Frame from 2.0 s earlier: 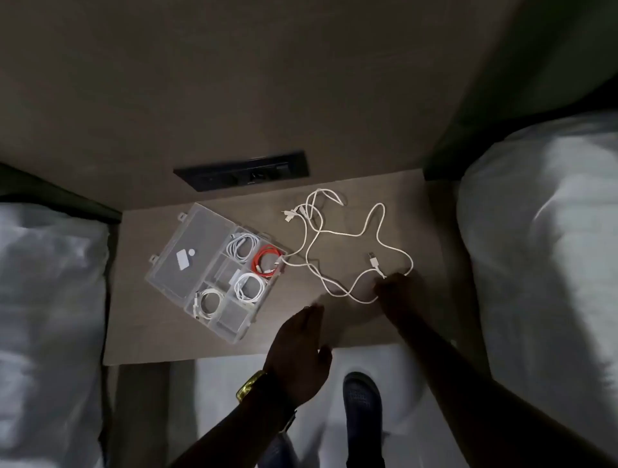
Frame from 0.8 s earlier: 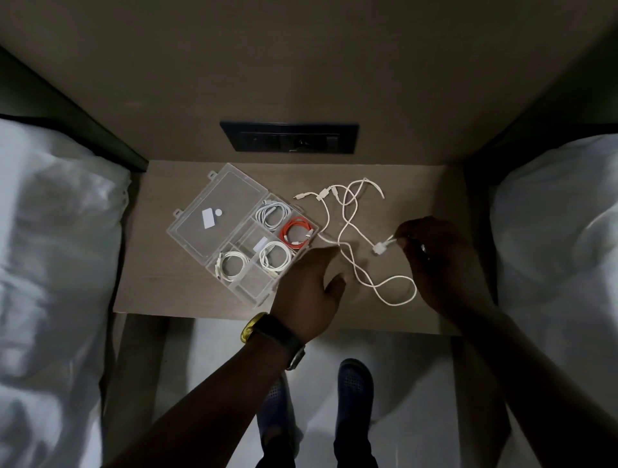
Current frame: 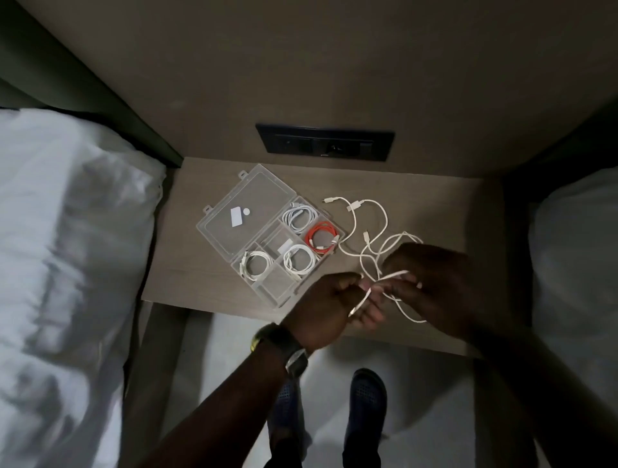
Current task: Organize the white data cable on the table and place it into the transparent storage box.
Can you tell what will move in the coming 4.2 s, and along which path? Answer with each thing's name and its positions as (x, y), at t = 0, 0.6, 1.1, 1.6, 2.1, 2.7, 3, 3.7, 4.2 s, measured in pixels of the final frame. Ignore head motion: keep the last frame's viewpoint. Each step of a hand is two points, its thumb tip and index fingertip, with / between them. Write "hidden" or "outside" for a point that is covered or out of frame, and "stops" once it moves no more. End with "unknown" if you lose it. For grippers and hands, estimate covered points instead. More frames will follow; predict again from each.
white data cable: (379, 268) (328, 339) (243, 329) (243, 333) (263, 361) (197, 347) (249, 397) (238, 326) (263, 291)
left hand: (364, 276)/(376, 296) (329, 295)/(341, 310) (238, 290)/(254, 283) (223, 304)/(237, 301) (264, 326)/(292, 369) (198, 311)/(217, 303) (262, 343)/(283, 411) (240, 282)/(250, 305) (260, 286)/(263, 270)
right hand: (375, 281)/(380, 274) (334, 323)/(331, 315) (290, 396)/(275, 379) (297, 355)/(301, 358) (298, 321)/(322, 331) (271, 416)/(249, 386) (280, 347)/(277, 354) (258, 311)/(243, 303) (280, 275)/(280, 269)

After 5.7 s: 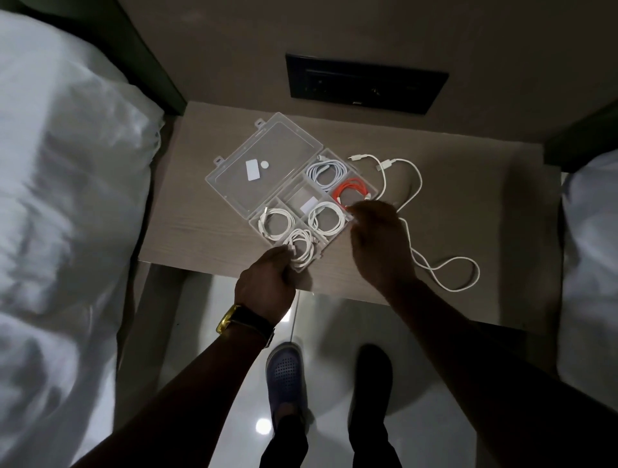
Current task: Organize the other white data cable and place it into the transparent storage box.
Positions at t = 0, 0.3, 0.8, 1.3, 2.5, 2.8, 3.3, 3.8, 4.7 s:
white data cable: (410, 236) (404, 203) (450, 196) (450, 207) (379, 260) (449, 206) (355, 210) (399, 219) (345, 233)
left hand: (288, 268)/(293, 251) (319, 241)/(323, 227) (390, 241)/(390, 257) (382, 185)/(396, 186) (344, 170)/(350, 181) (352, 251)/(353, 272) (312, 152)/(323, 140) (394, 184)/(411, 212) (332, 194)/(351, 196)
right hand: (360, 226)/(354, 208) (399, 227)/(390, 220) (472, 187)/(459, 170) (463, 218)/(457, 212) (386, 250)/(402, 262) (539, 141)/(531, 178) (403, 243)/(419, 258) (419, 180)/(418, 193) (356, 268)/(343, 254)

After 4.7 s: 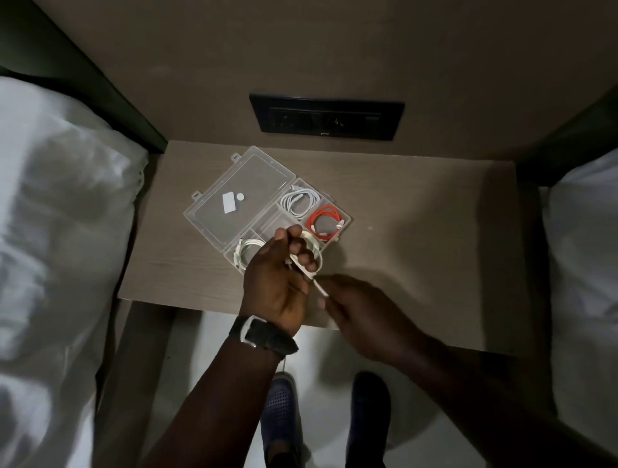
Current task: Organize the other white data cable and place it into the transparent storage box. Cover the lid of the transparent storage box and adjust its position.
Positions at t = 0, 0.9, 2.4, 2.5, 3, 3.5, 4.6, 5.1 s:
white data cable: (305, 266) (299, 303) (283, 229) (283, 228) (284, 228) (275, 225) (279, 226) (291, 220)
left hand: (288, 229)/(305, 230) (284, 243)/(288, 289) (266, 236)/(267, 233) (262, 234)/(267, 234) (267, 223)/(268, 229) (250, 230)/(258, 216) (208, 241)/(206, 227) (219, 270)/(232, 250)
right hand: (320, 300)/(308, 286) (285, 286)/(278, 265) (271, 208)/(278, 210) (273, 212)/(277, 213) (279, 241)/(288, 223) (270, 230)/(273, 215) (271, 211)/(272, 204) (291, 218)/(291, 214)

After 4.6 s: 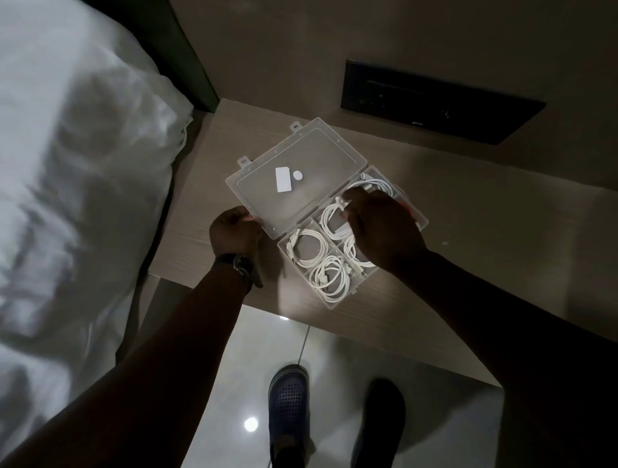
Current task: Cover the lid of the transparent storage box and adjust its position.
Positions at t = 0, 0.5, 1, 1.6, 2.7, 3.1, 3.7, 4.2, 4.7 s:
white data cable: (336, 221) (349, 216) stops
transparent storage box with hinged lid: (337, 223) (352, 231) (360, 232) (360, 234) (356, 232) (357, 231) (358, 226) (397, 173) (397, 172)
left hand: (259, 226)/(259, 210) (275, 266)/(296, 248) (337, 281)/(314, 256) (349, 297)/(326, 255) (346, 287)/(336, 246) (349, 287)/(337, 245) (341, 273)/(337, 234) (351, 197)/(377, 160) (358, 201)/(377, 155)
right hand: (348, 209)/(345, 198) (370, 221)/(368, 215) (431, 214)/(428, 221) (442, 215)/(441, 200) (405, 278)/(412, 233) (408, 278)/(415, 234) (406, 267)/(414, 229) (420, 224)/(438, 193) (415, 227)/(435, 183)

